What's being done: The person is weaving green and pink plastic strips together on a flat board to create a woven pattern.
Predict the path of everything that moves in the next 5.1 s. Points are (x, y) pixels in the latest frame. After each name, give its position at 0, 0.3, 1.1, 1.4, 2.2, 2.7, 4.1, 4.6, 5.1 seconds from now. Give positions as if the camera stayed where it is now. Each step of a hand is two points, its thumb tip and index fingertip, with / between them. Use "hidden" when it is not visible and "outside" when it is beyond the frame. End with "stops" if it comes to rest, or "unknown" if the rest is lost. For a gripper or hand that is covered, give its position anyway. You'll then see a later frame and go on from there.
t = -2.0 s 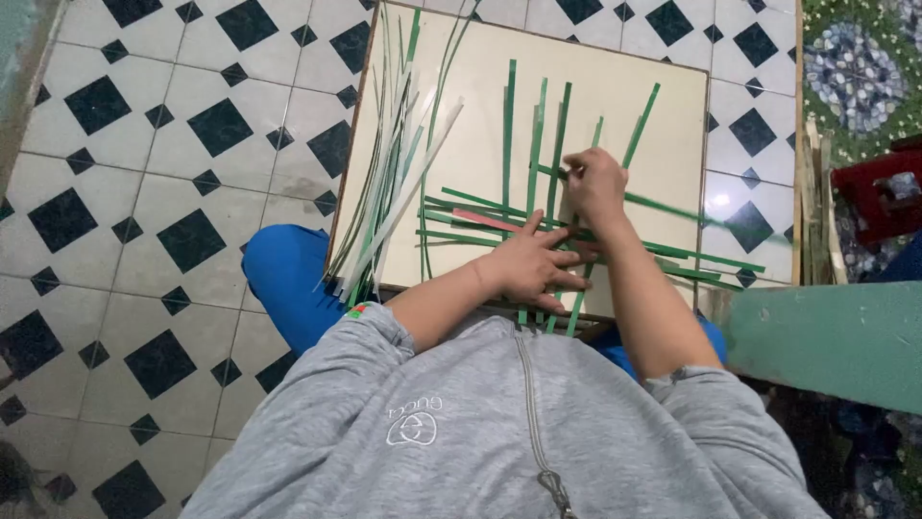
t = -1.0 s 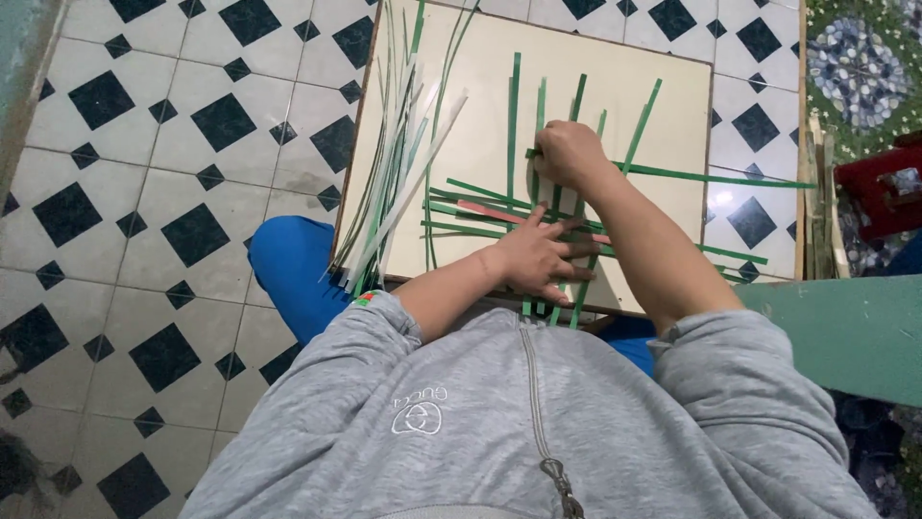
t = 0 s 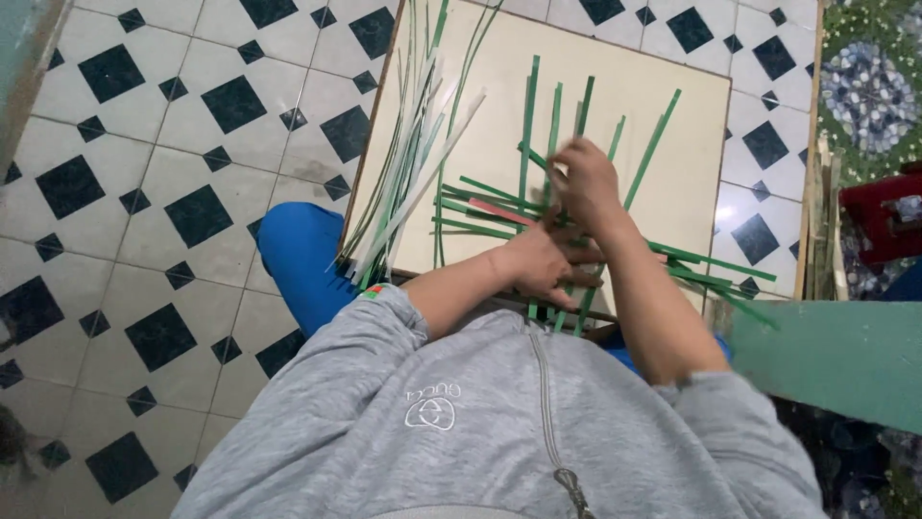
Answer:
long green plastic strip: (645, 245) (637, 235) (587, 153) (583, 189) (607, 230) stops
green plastic strip: (624, 211) (624, 211) (624, 211) (624, 211) (624, 211) (601, 201) (608, 213) stops
left hand: (574, 309)/(599, 285) (572, 310)/(598, 286) (571, 313)/(603, 285) (577, 312)/(594, 283) (577, 312)/(609, 287) (576, 313)/(601, 288) (576, 312)/(603, 280) (579, 317)/(583, 282) (589, 323)/(597, 289)
right hand: (552, 167)/(549, 162) (519, 138)/(523, 144) (578, 134)/(563, 128) (566, 193)/(557, 181) (573, 205)/(556, 215) (606, 205)/(608, 187) (605, 211)/(620, 212) (585, 194)/(592, 180) (516, 207)/(519, 157)

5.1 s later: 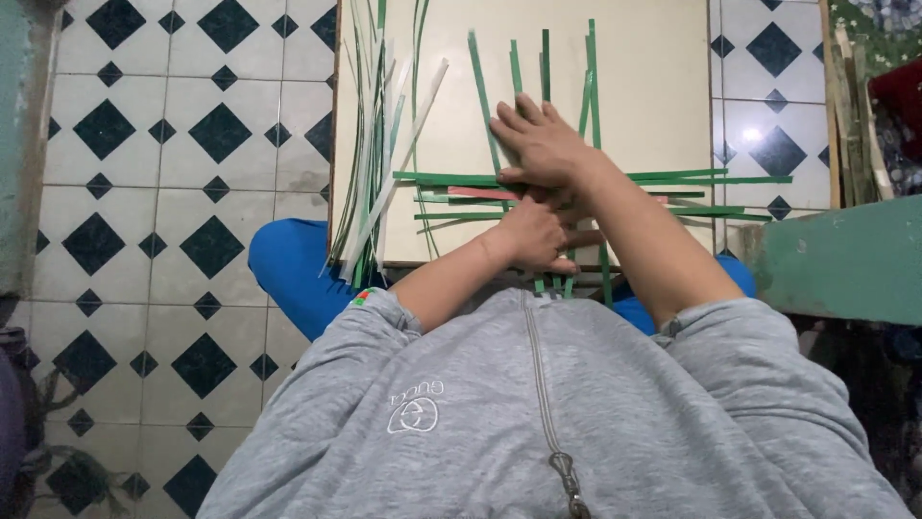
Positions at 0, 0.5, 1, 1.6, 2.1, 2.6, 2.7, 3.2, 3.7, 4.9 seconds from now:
green plastic strip: (491, 136) (485, 132) (495, 132) (487, 110) stops
left hand: (588, 277)/(593, 242) (579, 273)/(604, 236) (577, 269)/(598, 231) (587, 276)/(595, 243) (584, 273)/(609, 236) (585, 272)/(609, 235) (585, 271)/(607, 233) (587, 272)/(603, 236) (561, 263)/(587, 231) (564, 263)/(588, 231)
right hand: (493, 174)/(488, 122) (493, 196)/(472, 134) (485, 193)/(483, 126) (515, 170)/(511, 127) (557, 143)/(565, 99) (562, 156)/(577, 118) (560, 156)/(572, 116) (568, 165)/(572, 115) (536, 301)/(524, 276) (551, 311)/(540, 272)

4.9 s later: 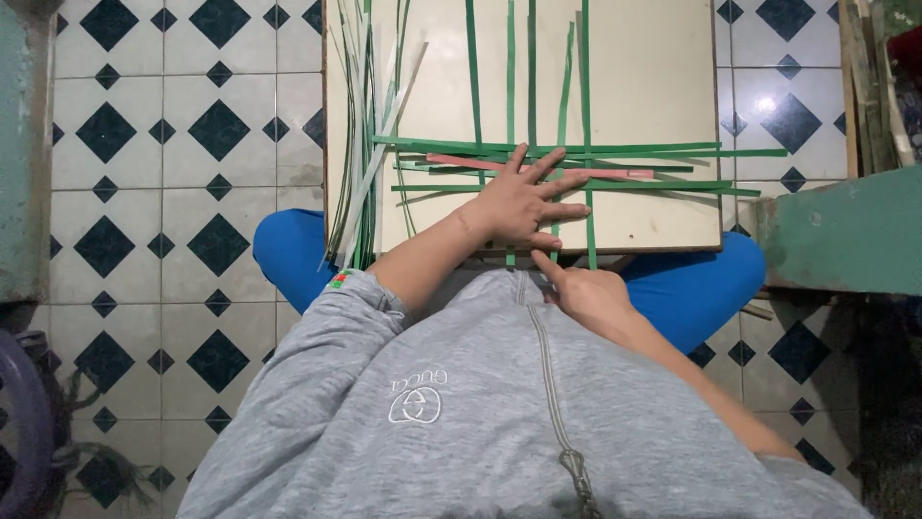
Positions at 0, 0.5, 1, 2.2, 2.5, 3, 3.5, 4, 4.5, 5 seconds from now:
translucent white plastic strip: (380, 150) (380, 150) (380, 150) (380, 150) (380, 150) (393, 88) (593, 34) (482, 114) (366, 159) (372, 124)
bunch of green and white strips: (357, 134) (357, 134) (357, 134) (357, 134) (357, 134) (357, 134) (357, 134) (357, 134) (383, 137) (379, 131)
left hand: (563, 247)/(587, 213) (563, 242)/(587, 212) (565, 242)/(587, 211) (568, 242)/(590, 211) (571, 242)/(582, 206) (565, 239)/(590, 203) (570, 242)/(597, 207) (567, 238)/(592, 202) (529, 226)/(549, 190) (569, 227)/(588, 196)
right hand: (551, 297)/(539, 257) (553, 272)/(554, 253) (565, 271)/(562, 248) (612, 220)/(618, 195) (421, 122)/(414, 123) (391, 97)/(413, 101) (623, 27)/(619, 27) (507, 119)/(496, 115) (373, 143)/(374, 151) (405, 116)/(356, 117)

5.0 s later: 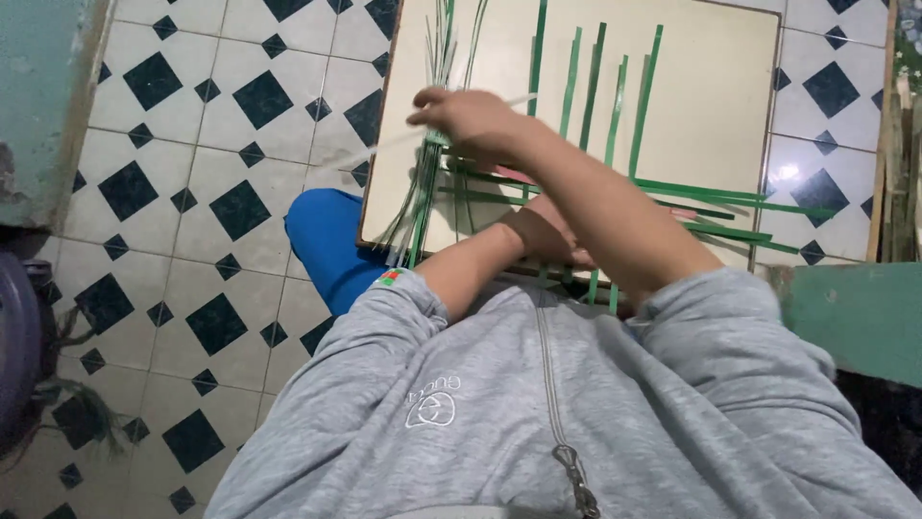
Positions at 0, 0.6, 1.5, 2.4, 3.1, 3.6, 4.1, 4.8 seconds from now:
translucent white plastic strip: (425, 130) (824, 181) (811, 194) (720, 168) (704, 140) (697, 147) (682, 144) (616, 118)
left hand: (595, 264)/(618, 237) (619, 281)/(651, 254) (618, 285)/(651, 254) (619, 285)/(653, 256) (618, 286)/(652, 256) (616, 282)/(645, 255) (611, 281)/(643, 251) (614, 284)/(635, 248)
right hand: (457, 128)/(411, 119) (812, 179)/(809, 187) (787, 183)/(796, 193) (646, 117)/(632, 108) (606, 115)/(605, 98) (678, 149)/(672, 137) (573, 120)/(570, 113) (559, 76)/(544, 53)

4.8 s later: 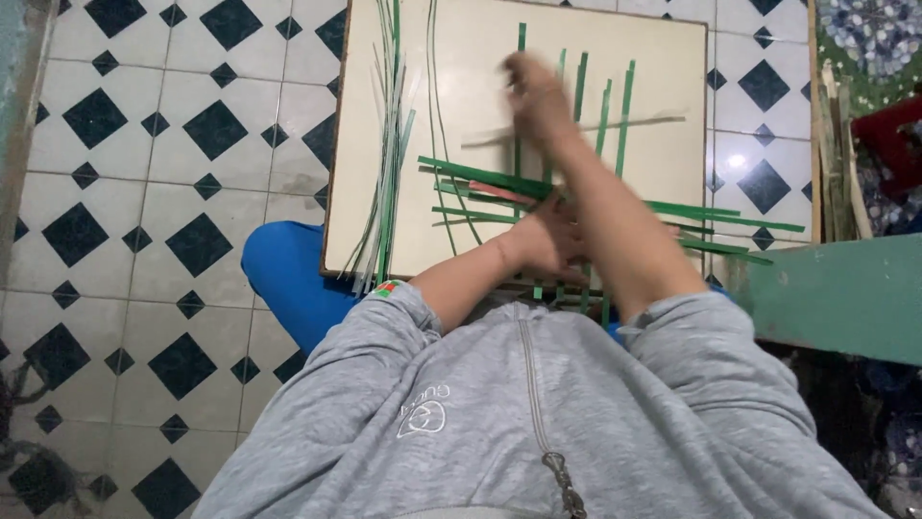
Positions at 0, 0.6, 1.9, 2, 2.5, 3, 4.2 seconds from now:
translucent white plastic strip: (573, 128) (576, 182) (572, 175) (581, 180) stops
long green plastic strip: (432, 107) (432, 107) (432, 107) (432, 107) (432, 107) (443, 124) hidden
left hand: (587, 288)/(604, 251) (594, 298)/(594, 260) (587, 282)/(614, 247) (588, 284)/(617, 248) (590, 285)/(602, 249) (613, 292)/(596, 248) (598, 285)/(625, 247)
right hand: (516, 91)/(499, 70) (575, 179)/(563, 179) (611, 215)/(595, 168) (545, 198)/(532, 164) (507, 222)/(480, 172) (449, 141)/(458, 135) (816, 15)/(810, 11)

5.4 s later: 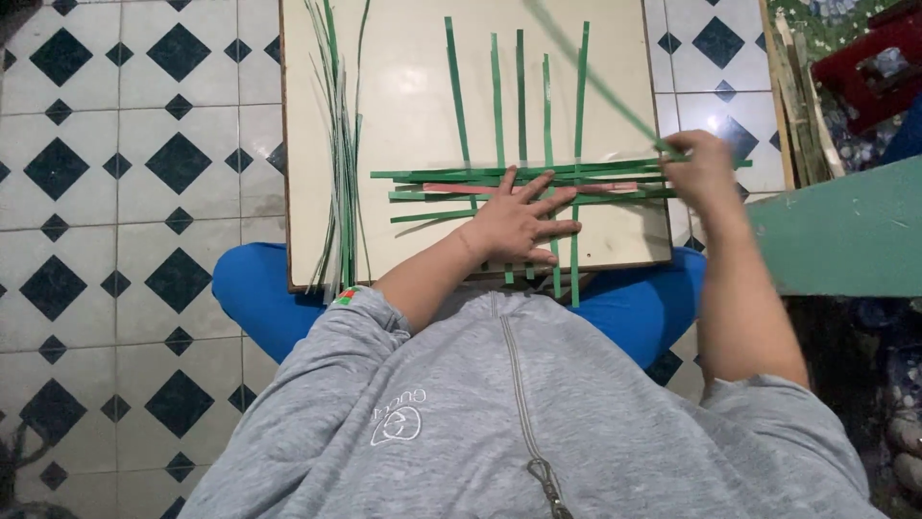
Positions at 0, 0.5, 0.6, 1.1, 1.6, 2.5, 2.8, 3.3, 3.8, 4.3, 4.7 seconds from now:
long green plastic strip: (648, 133) (588, 160) (588, 160) (599, 154) (730, 155) (717, 154) (698, 160) (697, 145) (682, 152) (640, 111) (625, 79)
right hand: (658, 172)/(658, 146) (596, 185)/(599, 161) (591, 192)/(596, 162) (594, 180)/(599, 154) (809, 157)/(817, 163) (636, 127)/(634, 109) (545, 116)/(536, 101) (543, 120)/(531, 96) (545, 105)/(533, 89) (512, 98)/(504, 96) (513, 97)/(514, 86)

